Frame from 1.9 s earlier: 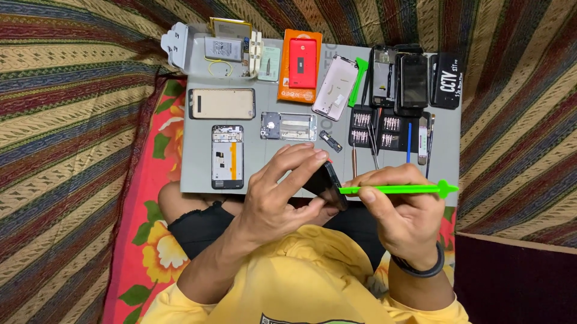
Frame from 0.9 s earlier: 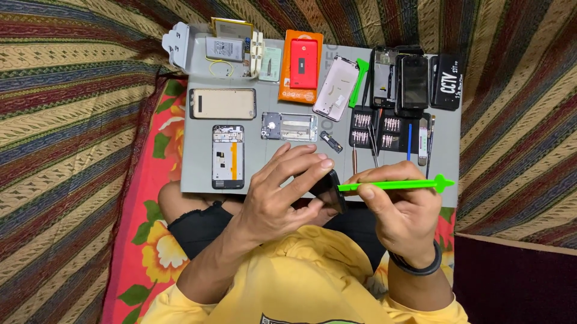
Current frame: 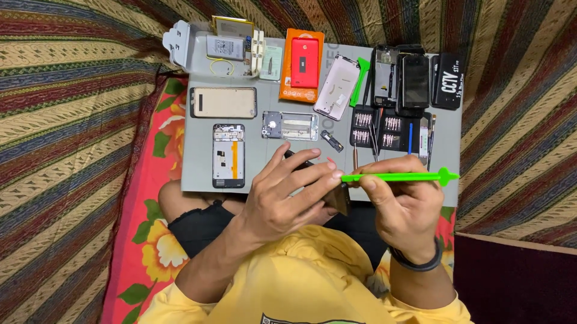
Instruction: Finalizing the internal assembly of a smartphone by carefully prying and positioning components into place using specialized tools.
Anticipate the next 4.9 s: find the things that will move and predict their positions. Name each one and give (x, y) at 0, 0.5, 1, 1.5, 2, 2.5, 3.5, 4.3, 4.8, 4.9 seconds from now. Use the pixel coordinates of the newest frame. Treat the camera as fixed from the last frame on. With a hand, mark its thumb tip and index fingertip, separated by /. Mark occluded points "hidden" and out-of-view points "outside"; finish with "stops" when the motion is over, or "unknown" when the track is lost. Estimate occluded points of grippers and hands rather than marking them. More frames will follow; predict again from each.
black smartphone: (323, 183) (311, 152) (301, 148) (303, 148) (304, 149) (304, 149) (299, 149) (296, 151) stops
long green plastic pry tool: (399, 177) (364, 190) (344, 189) (370, 197) (364, 190) (365, 189) (374, 193) (371, 197) (370, 190) (368, 188)
left hand: (330, 192)/(344, 174) (329, 175)/(346, 163) (305, 151)/(279, 105) (298, 140)/(293, 113) (298, 139)/(297, 117) (300, 141)/(296, 118) (306, 154)/(282, 110) (304, 157)/(276, 111) stops
right hand: (369, 178)/(372, 173) (330, 183)/(343, 163) (317, 174)/(327, 165) (346, 185)/(341, 172) (336, 182)/(335, 179) (335, 179)/(334, 176) (344, 188)/(339, 186) (341, 190)/(337, 187) (341, 189)/(337, 184) (339, 189)/(334, 182)

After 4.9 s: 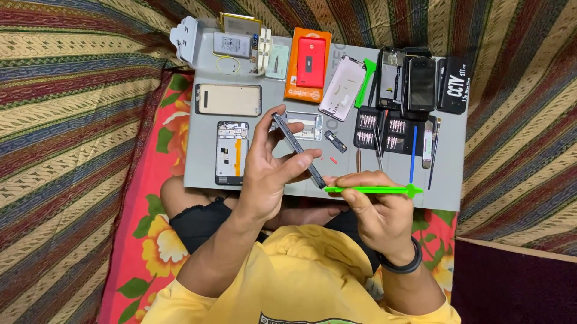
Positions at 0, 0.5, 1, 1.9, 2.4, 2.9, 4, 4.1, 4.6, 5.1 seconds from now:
black smartphone: (299, 150) (301, 150) (301, 151) (300, 156) (307, 163) (313, 167) (320, 194) (321, 194) (322, 192) (321, 188)
long green plastic pry tool: (373, 190) (372, 199) (370, 204) (372, 187) (378, 190) (382, 189) (391, 187) (392, 187) (393, 187) (397, 191)
left hand: (308, 157)/(281, 108) (309, 153)/(291, 111) (308, 153)/(295, 114) (317, 170)/(280, 107) (320, 179)/(286, 114) (330, 198)/(310, 128) (316, 195)/(327, 159) (317, 195)/(328, 159) (318, 196)/(328, 161) (312, 184)/(329, 162)
right hand: (344, 190)/(340, 183) (338, 195)/(336, 187) (332, 195)/(331, 187) (347, 188)/(340, 183) (356, 188)/(352, 181) (361, 184)/(360, 176) (369, 185)/(366, 179) (371, 185)/(366, 178) (370, 181)/(367, 178) (361, 183)/(361, 178)

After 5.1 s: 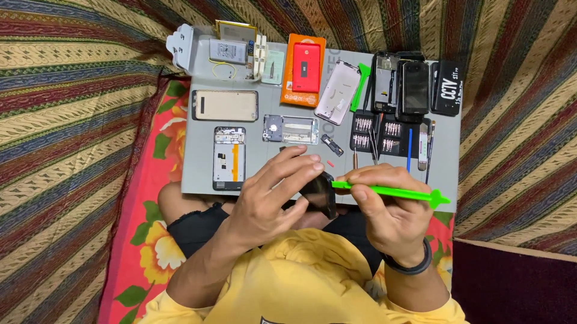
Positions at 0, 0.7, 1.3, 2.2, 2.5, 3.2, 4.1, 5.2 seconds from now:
black smartphone: (316, 190) (298, 172) (296, 170) (318, 189) (317, 189) (321, 191) (320, 186) (328, 209)
long green plastic pry tool: (390, 192) (392, 211) (388, 204) (387, 183) (388, 184) (393, 186) (389, 194) (368, 200)
left hand: (307, 187)/(324, 164) (321, 190)/(330, 174) (333, 203)/(324, 167) (316, 200)/(321, 158) (315, 200)/(323, 159) (319, 202)/(326, 161) (327, 213)/(321, 155) (322, 228)/(327, 176)
right hand: (356, 185)/(355, 179) (349, 196)/(352, 190) (350, 188)/(353, 182) (362, 181)/(363, 176) (362, 182)/(363, 177) (365, 182)/(365, 178) (360, 184)/(356, 177) (316, 236)/(340, 181)

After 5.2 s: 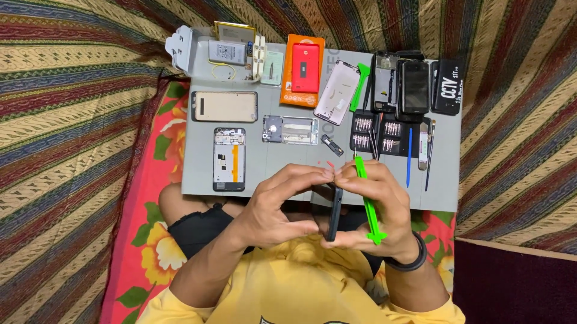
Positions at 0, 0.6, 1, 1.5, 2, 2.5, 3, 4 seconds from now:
black smartphone: (328, 209) (329, 210) (327, 207) (324, 199) (319, 212) (323, 224) (325, 227) (327, 230)
left hand: (321, 228)/(327, 176) (322, 233)/(327, 178) (322, 227)/(325, 175) (320, 222)/(325, 170) (316, 231)/(324, 183) (320, 246)/(331, 195) (321, 250)/(334, 198) (319, 253)/(336, 201)
right hand: (316, 236)/(340, 181) (317, 237)/(342, 182) (313, 232)/(339, 178) (313, 228)/(337, 173) (318, 241)/(334, 190) (320, 253)/(344, 202) (323, 257)/(347, 208) (323, 259)/(347, 209)

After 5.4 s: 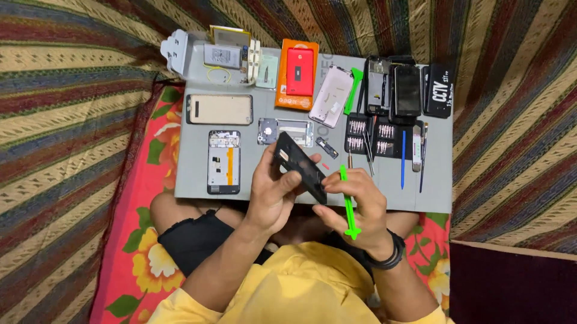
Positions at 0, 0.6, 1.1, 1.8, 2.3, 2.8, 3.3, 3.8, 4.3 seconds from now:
black smartphone: (300, 167) (295, 153) (299, 136) (303, 130) (300, 128) (298, 126) (299, 126) (298, 127) (289, 126)
long green plastic pry tool: (348, 202) (350, 188) (370, 172) (401, 165) (393, 174) (378, 169) (377, 166) (377, 170) (373, 173)
left hand: (299, 175)/(290, 145) (308, 163)/(284, 136) (303, 136)/(272, 104) (272, 117)/(296, 107) (278, 117)/(288, 100) (289, 120)/(284, 99) (294, 121)/(282, 97) (301, 124)/(284, 99) (300, 130)/(262, 93)
right hand: (315, 204)/(327, 187) (317, 188)/(326, 176) (354, 159)/(355, 142) (366, 158)/(361, 148) (350, 160)/(353, 159) (333, 161)/(338, 157) stops

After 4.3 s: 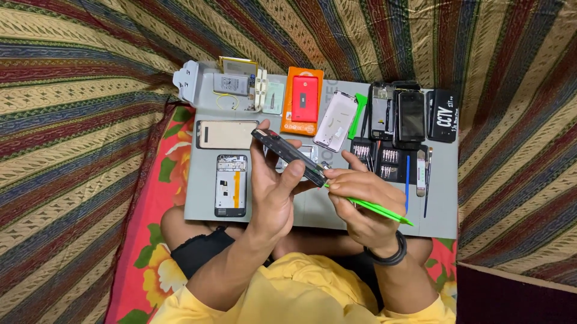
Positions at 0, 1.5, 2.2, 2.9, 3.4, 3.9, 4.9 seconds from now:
black smartphone: (289, 157) (306, 158) (305, 161) (292, 160) (299, 163) (291, 157) (295, 160)
long green plastic pry tool: (369, 205) (375, 214) (372, 213) (372, 214) (378, 207) (369, 199) (306, 196)
left hand: (299, 163)/(265, 125) (313, 162)/(292, 124) (310, 165)/(292, 129) (316, 177)/(262, 117) (317, 178)/(272, 119) (299, 161)/(273, 116) (308, 140)/(303, 113)
right hand: (330, 189)/(331, 190) (334, 201)/(337, 196) (332, 202)/(334, 198) (328, 201)/(331, 196) (333, 197)/(337, 193) (365, 188)/(341, 179) (310, 200)/(302, 188)

